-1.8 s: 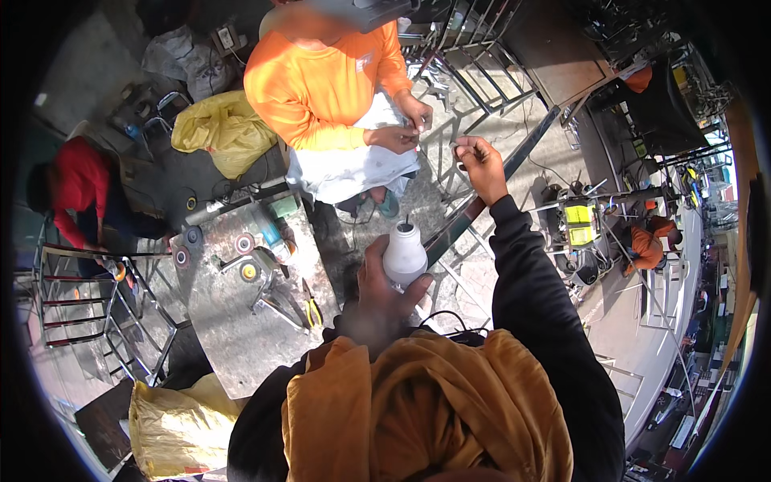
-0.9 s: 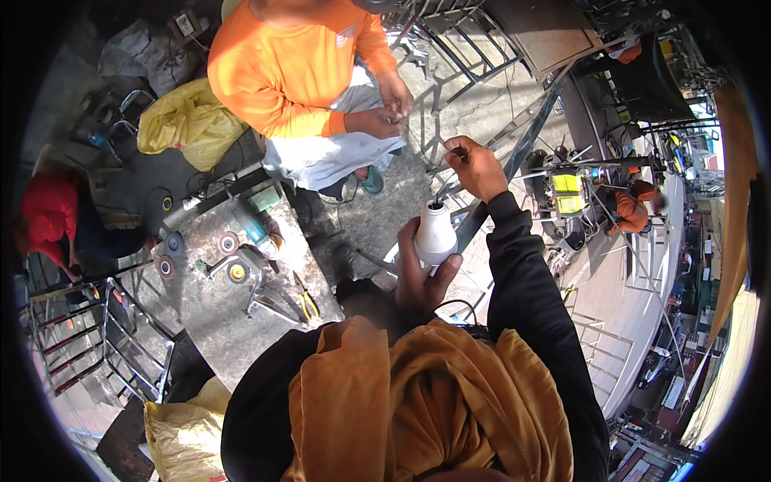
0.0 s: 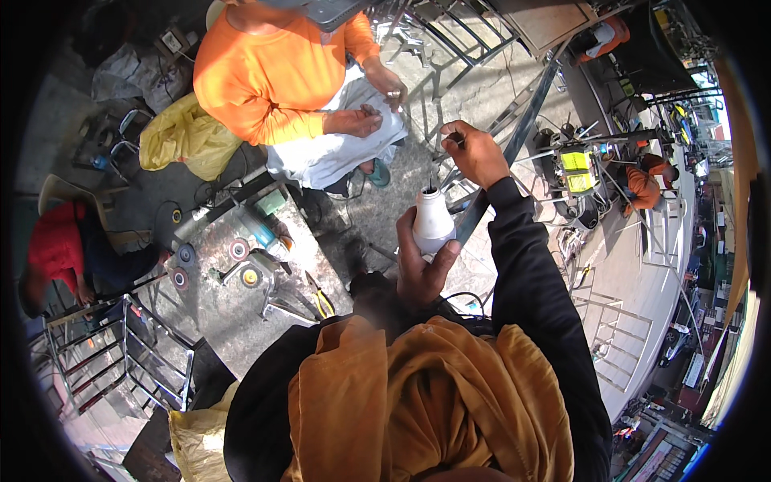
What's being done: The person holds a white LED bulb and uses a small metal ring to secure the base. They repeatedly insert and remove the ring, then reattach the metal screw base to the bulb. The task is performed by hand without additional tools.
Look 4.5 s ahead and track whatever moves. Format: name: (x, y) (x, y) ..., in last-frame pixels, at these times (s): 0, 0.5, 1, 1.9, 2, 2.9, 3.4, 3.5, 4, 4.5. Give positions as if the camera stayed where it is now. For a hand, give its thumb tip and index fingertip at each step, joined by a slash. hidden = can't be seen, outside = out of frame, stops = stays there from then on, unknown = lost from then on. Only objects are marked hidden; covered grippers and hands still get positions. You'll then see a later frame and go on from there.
white LED bulb body: (432, 222) (432, 221) (431, 221) (431, 221) (431, 221) (432, 221) (427, 217) (414, 212) (343, 237) (519, 284)
silver threaded screw base: (394, 95) (394, 95) (394, 95) (394, 95) (394, 95) (394, 95) (394, 95) (388, 171) (512, 173) (635, 189)
left hand: (454, 243)/(423, 206) (453, 243)/(420, 206) (452, 242)/(421, 205) (453, 242)/(419, 204) (452, 241)/(419, 205) (454, 242)/(421, 203) (448, 237)/(415, 201) (435, 228)/(405, 199) (377, 250)/(328, 226) (536, 325)/(483, 252)

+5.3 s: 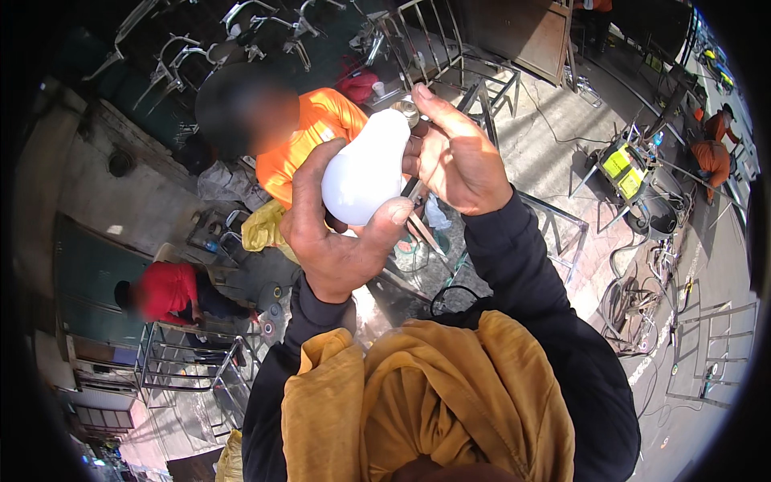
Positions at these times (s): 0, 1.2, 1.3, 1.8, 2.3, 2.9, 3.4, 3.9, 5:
white LED bulb body: (365, 170) (399, 190) (398, 191) (396, 192) (388, 194) (399, 173) (371, 178) stops
silver threaded screw base: (406, 113) (381, 123) (377, 125) (364, 130) (351, 140) (365, 108) (376, 104) (372, 107) (369, 114)
left hand: (410, 204)/(336, 142) (432, 225)/(361, 180) (427, 225)/(359, 179) (422, 204)/(376, 153) (409, 200)/(371, 171) (427, 208)/(368, 167) (402, 211)/(340, 168) (413, 200)/(344, 155) (415, 206)/(342, 156)
right hand: (427, 92)/(406, 99) (416, 109)/(407, 114) (418, 110)/(409, 114) (407, 111)/(405, 108) (394, 122)/(396, 115) (413, 102)/(408, 106) (422, 89)/(398, 94) (418, 97)/(391, 100) (413, 102)/(386, 108)

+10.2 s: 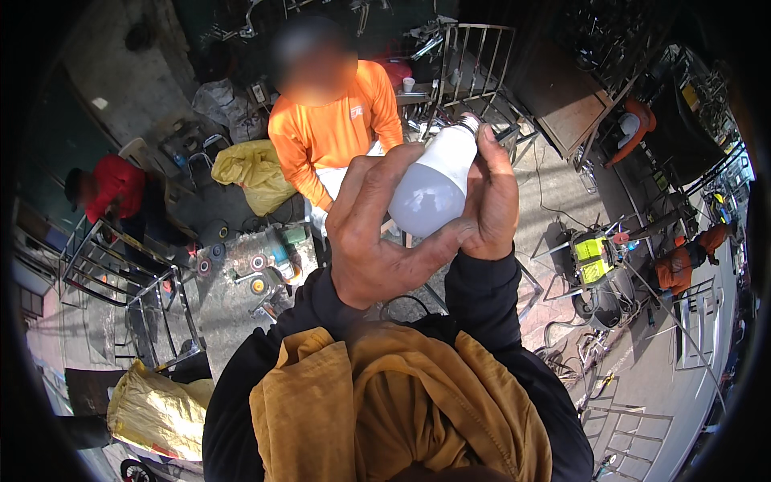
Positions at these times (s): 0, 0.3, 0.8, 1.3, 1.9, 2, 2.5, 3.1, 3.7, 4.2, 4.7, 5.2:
white LED bulb body: (434, 182) (407, 186) (406, 211) (467, 295) (426, 245) (416, 243) (388, 230) (436, 230) (444, 243) (450, 233) (448, 255) (396, 269)
silver threaded screw base: (469, 124) (465, 137) (468, 187) (502, 237) (458, 228) (447, 221) (420, 199) (463, 210) (467, 215) (480, 226) (478, 258) (422, 254)
left hand: (463, 228)/(417, 147) (427, 234)/(376, 154) (410, 217)/(416, 176) (470, 321)/(475, 267) (444, 245)/(435, 217) (437, 240)/(421, 208) (420, 237)/(390, 200) (460, 243)/(437, 200) (472, 253)/(451, 217) (463, 236)/(460, 212) (456, 225)/(466, 239) (405, 247)/(404, 245)
right hand: (484, 131)/(455, 118) (489, 139)/(469, 118) (475, 206)/(486, 177) (500, 250)/(500, 225) (471, 246)/(475, 231) (463, 240)/(468, 225) (439, 216)/(439, 199) (473, 224)/(473, 215) (473, 225)/(470, 212) (481, 247)/(494, 230) (492, 270)/(494, 256) (436, 264)/(436, 248)

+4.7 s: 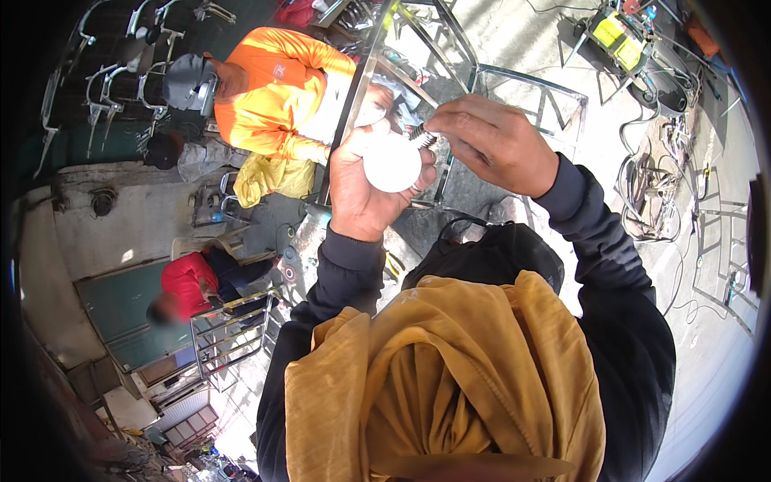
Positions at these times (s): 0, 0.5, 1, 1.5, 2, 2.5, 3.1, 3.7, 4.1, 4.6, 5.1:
white LED bulb body: (387, 158) (350, 208) (340, 256) (423, 290) (396, 365) (371, 411) (351, 429) (415, 435) (494, 436) (535, 392) (528, 372)
silver threaded screw base: (422, 137) (367, 172) (354, 226) (437, 273) (410, 336) (379, 398) (349, 418) (418, 419) (511, 415) (551, 367) (546, 347)
left hand: (369, 124)/(396, 126) (337, 185)/(345, 178) (338, 239)/(341, 235) (412, 270)/(419, 268) (384, 353)/(391, 346) (382, 414)/(365, 399) (367, 430)/(338, 420) (445, 424)/(407, 431) (527, 416)/(491, 427) (559, 376)/(547, 378) (551, 352)/(536, 362)
right hand: (454, 136)/(434, 125) (391, 171)/(382, 154) (379, 216)/(367, 210) (460, 265)/(443, 266) (425, 355)/(404, 358) (400, 389)/(389, 387) (367, 417)/(351, 409) (442, 412)/(425, 404) (545, 365)/(518, 355) (571, 359)/(548, 348) (562, 344)/(546, 328)

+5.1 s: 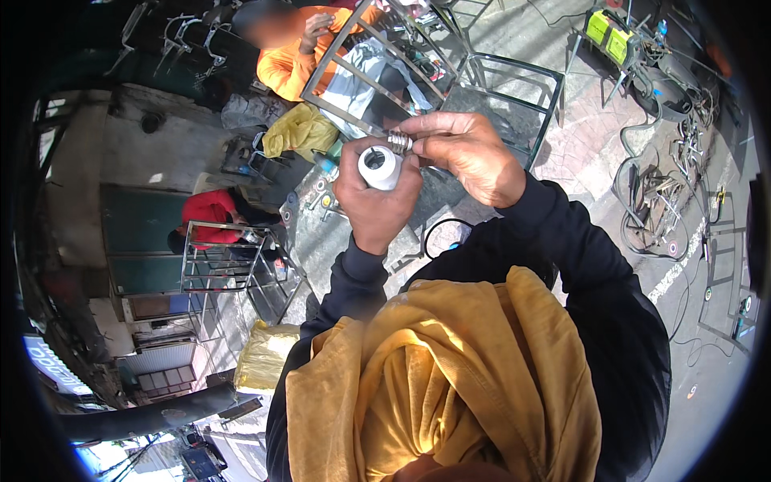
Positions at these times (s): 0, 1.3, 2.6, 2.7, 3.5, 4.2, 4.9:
white LED bulb body: (382, 166) (347, 173) (319, 196) (318, 196) (311, 200) (310, 200) (307, 211)
silver threaded screw base: (400, 142) (367, 144) (334, 166) (333, 166) (327, 170) (325, 170) (324, 175)
small round metal contact pin: hidden hidden (376, 156) (375, 157) (343, 184) (340, 180) (364, 145)
left hand: (411, 157)/(384, 147) (375, 154)/(353, 153) (348, 179)/(320, 174) (349, 179)/(319, 175) (342, 187)/(311, 177) (342, 187)/(310, 176) (338, 199)/(306, 184)
right hand: (419, 145)/(404, 131) (393, 145)/(384, 118) (381, 148)/(357, 125) (380, 149)/(356, 125) (356, 184)/(342, 153) (358, 178)/(339, 155) (369, 135)/(350, 123)

